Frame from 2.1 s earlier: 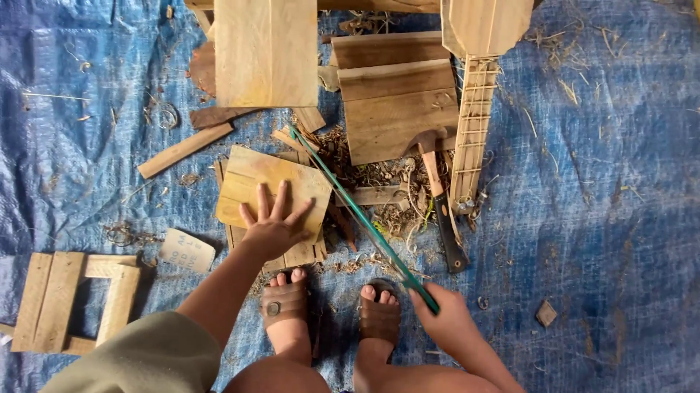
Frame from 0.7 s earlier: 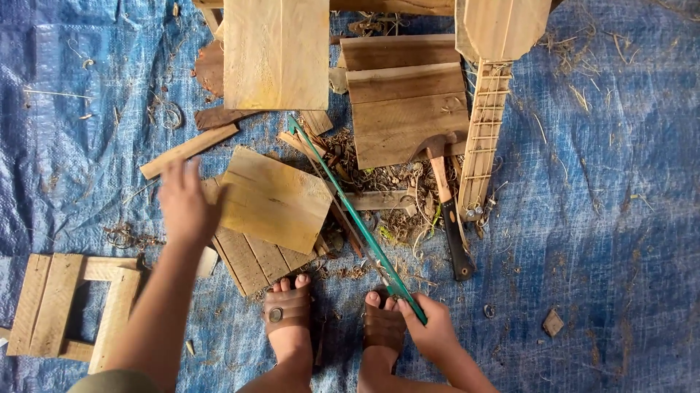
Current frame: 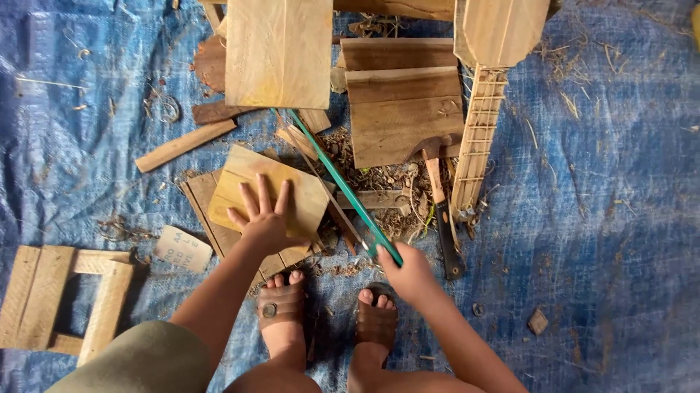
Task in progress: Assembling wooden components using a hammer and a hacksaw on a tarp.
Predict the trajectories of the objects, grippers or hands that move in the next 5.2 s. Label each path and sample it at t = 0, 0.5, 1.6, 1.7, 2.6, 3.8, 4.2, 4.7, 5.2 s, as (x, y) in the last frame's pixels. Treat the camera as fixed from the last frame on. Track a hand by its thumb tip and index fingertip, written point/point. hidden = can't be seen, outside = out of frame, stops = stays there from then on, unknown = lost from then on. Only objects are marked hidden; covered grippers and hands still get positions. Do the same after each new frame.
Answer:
green hacksaw: (337, 186) (351, 207) (361, 221) (331, 188) (361, 220) (363, 243) (336, 205) (324, 191) (332, 204)
small yellowish wooden board: (270, 194) (269, 194) (267, 194) (267, 194) (262, 191) (266, 197) (263, 195) (262, 193) (244, 189)
slatted wooden platform: (247, 224) (245, 220) (245, 218) (246, 219) (253, 212) (256, 217) (256, 212) (251, 209) (263, 217)
left hand: (309, 241)/(285, 180) (307, 242)/(285, 181) (312, 236)/(280, 178) (313, 237)/(280, 178) (308, 229)/(276, 176) (308, 242)/(281, 184) (306, 240)/(277, 182) (306, 234)/(272, 178) (299, 223)/(263, 174)
right hand: (377, 245)/(387, 269) (404, 282)/(405, 295) (417, 288)/(423, 315) (379, 253)/(387, 274) (422, 304)/(424, 313) (415, 330)/(414, 335) (386, 290)/(388, 295) (373, 264)/(376, 280) (395, 287)/(399, 294)

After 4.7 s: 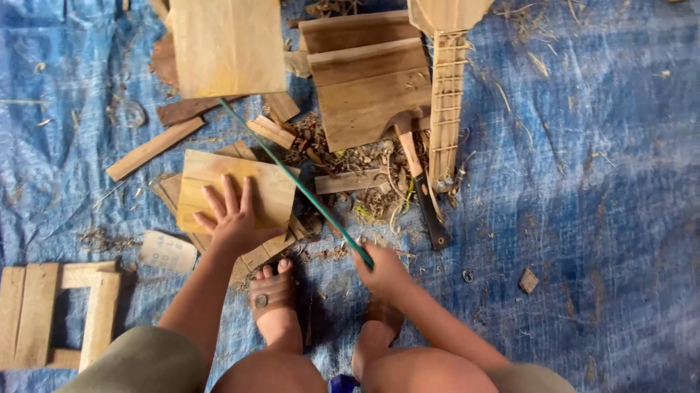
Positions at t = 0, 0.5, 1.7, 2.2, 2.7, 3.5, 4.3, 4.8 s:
green hacksaw: (299, 186) (307, 197) (311, 200) (346, 228) (351, 233) (347, 236) (300, 192) (307, 197)
small yellowish wooden board: (237, 194) (218, 192) (235, 205) (245, 211) stops
slatted wooden platform: (227, 212) (241, 218) (233, 218) (231, 213) (230, 218) (219, 215) (222, 217) (218, 212)
left hand: (287, 230)/(246, 178) (278, 220)/(237, 175) (290, 240)/(269, 191) (295, 240)/(276, 199) (287, 240)/(275, 206) (293, 247)/(264, 202) (293, 246)/(264, 202) (293, 241)/(259, 198)
right hand: (355, 252)/(361, 267) (379, 271)/(384, 278) (373, 274)/(382, 284) (409, 307)/(413, 318) (419, 305)/(427, 319) (411, 318)/(414, 323) (364, 257)/(372, 269) (376, 259)/(388, 274)

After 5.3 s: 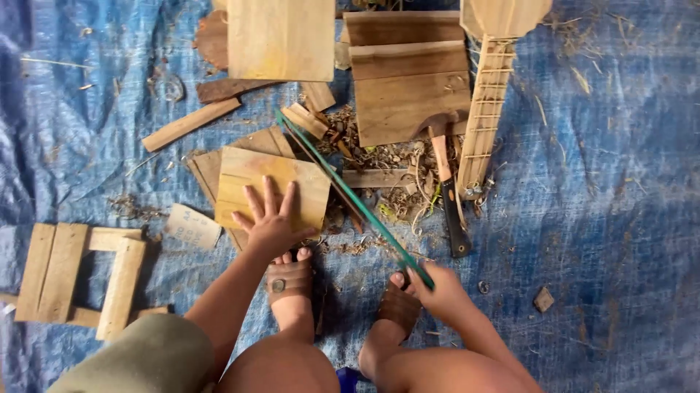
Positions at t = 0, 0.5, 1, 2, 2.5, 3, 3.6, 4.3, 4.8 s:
green hacksaw: (352, 201) (361, 217) (363, 204) (372, 184) (335, 159) (382, 205) (377, 212) (395, 242) (389, 233)
small yellowish wooden board: (273, 192) (272, 193) (270, 188) (274, 177) (272, 175) (275, 173) (276, 171) (287, 184) (283, 196)
slatted wooden platform: (254, 191) (254, 191) (270, 189) (270, 198) (269, 196) (271, 189) (273, 188) (271, 187) (269, 192)
left hand: (320, 228)/(291, 183) (317, 228)/(290, 181) (317, 221)/(290, 177) (317, 219)/(303, 171) (313, 215)/(298, 164) (320, 213)/(300, 165) (318, 216)/(302, 167) (326, 211)/(312, 182) (326, 210)/(303, 172)
right hand: (411, 271)/(418, 287) (420, 299)/(423, 302) (416, 287)/(415, 296) (426, 256)/(431, 274) (384, 216)/(396, 241) (439, 279)/(443, 306) (432, 298)/(430, 299) (447, 322)/(448, 328) (446, 318)/(449, 333)

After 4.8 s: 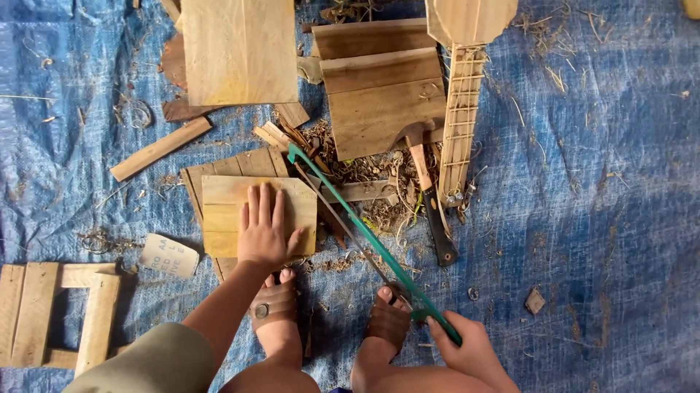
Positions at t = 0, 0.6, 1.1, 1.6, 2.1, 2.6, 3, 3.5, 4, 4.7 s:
green hacksaw: (370, 245) (328, 203) (328, 194) (347, 221) (403, 186) (384, 177) (370, 164) stops
small yellowish wooden board: (259, 216) (258, 215) (257, 211) (260, 213) (263, 216) (261, 223) (269, 228) (265, 225) (269, 222) (290, 237)
small triangular wood offcut: hidden hidden hidden hidden hidden hidden hidden (339, 206) (354, 205) (354, 219)
left hand: (304, 227)/(278, 190) (310, 229)/(280, 189) (315, 231)/(277, 186) (309, 226)/(274, 184) (305, 204)/(286, 168) (303, 206)/(284, 191) (311, 226)/(301, 210) (308, 218)/(295, 206) (305, 216)/(293, 205) (297, 206)/(290, 176)
right hand: (432, 325)/(436, 340) (382, 265)/(394, 288) (385, 272)/(389, 283) (417, 298)/(425, 307) (434, 266)/(440, 265) (398, 262)/(412, 253) (341, 219)/(335, 184) (351, 206)/(344, 201) (363, 203)/(358, 201) (364, 224)/(358, 229)

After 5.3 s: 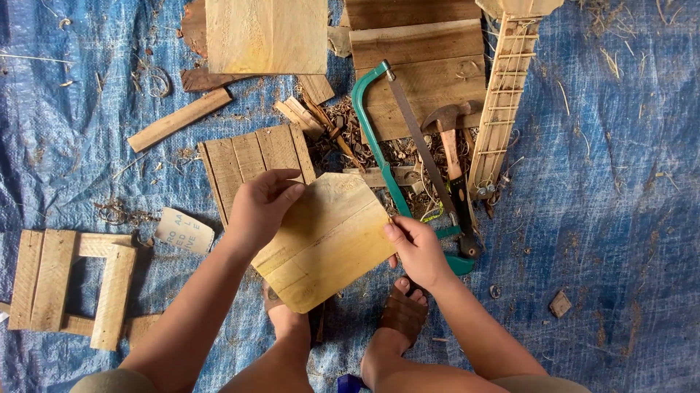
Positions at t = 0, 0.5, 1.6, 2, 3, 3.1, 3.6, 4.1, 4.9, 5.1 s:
green hacksaw: (405, 159) (405, 159) (409, 158) (403, 159) (393, 215) (390, 215) (345, 175) (342, 173) (348, 178) (354, 182)
small yellowish wooden board: (320, 240) (318, 233) (291, 196) (289, 199) (288, 210) stops
left hand: (303, 189)/(300, 174) (297, 187)/(289, 177) (322, 227)/(290, 181) (326, 230)/(313, 168) (338, 237)/(299, 178) stops
right hand: (386, 226)/(376, 238) (382, 225)/(374, 241) (415, 250)/(430, 242) (415, 248)/(433, 249) (449, 307)/(451, 312) (445, 307)/(446, 311) (414, 254)/(413, 260) (412, 252)/(412, 258) (417, 262)/(413, 268) (421, 269)/(417, 279)

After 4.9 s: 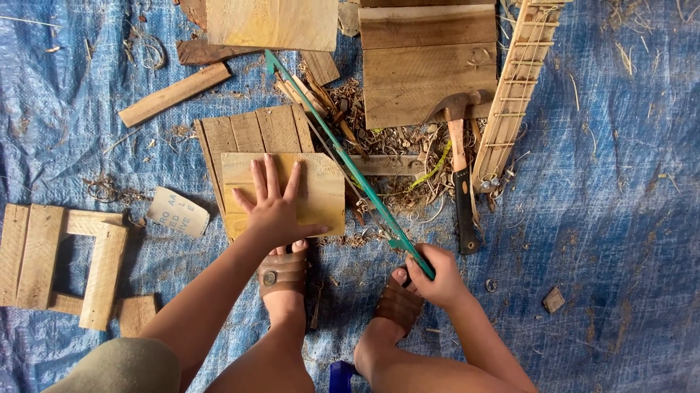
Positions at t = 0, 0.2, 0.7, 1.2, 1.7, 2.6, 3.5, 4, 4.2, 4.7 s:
green hacksaw: (346, 166) (351, 171) (374, 210) (357, 183) (347, 165) (373, 209) (376, 209) (376, 210) (374, 193) (353, 172)
right hand: (413, 256)/(408, 262) (416, 263)/(411, 273) (431, 305)/(433, 316) (404, 283)/(398, 280) (401, 261)/(404, 275) (429, 311)/(432, 320) (432, 313)/(431, 319) (435, 311)/(433, 316) (431, 301)/(429, 309) (411, 263)/(406, 281)

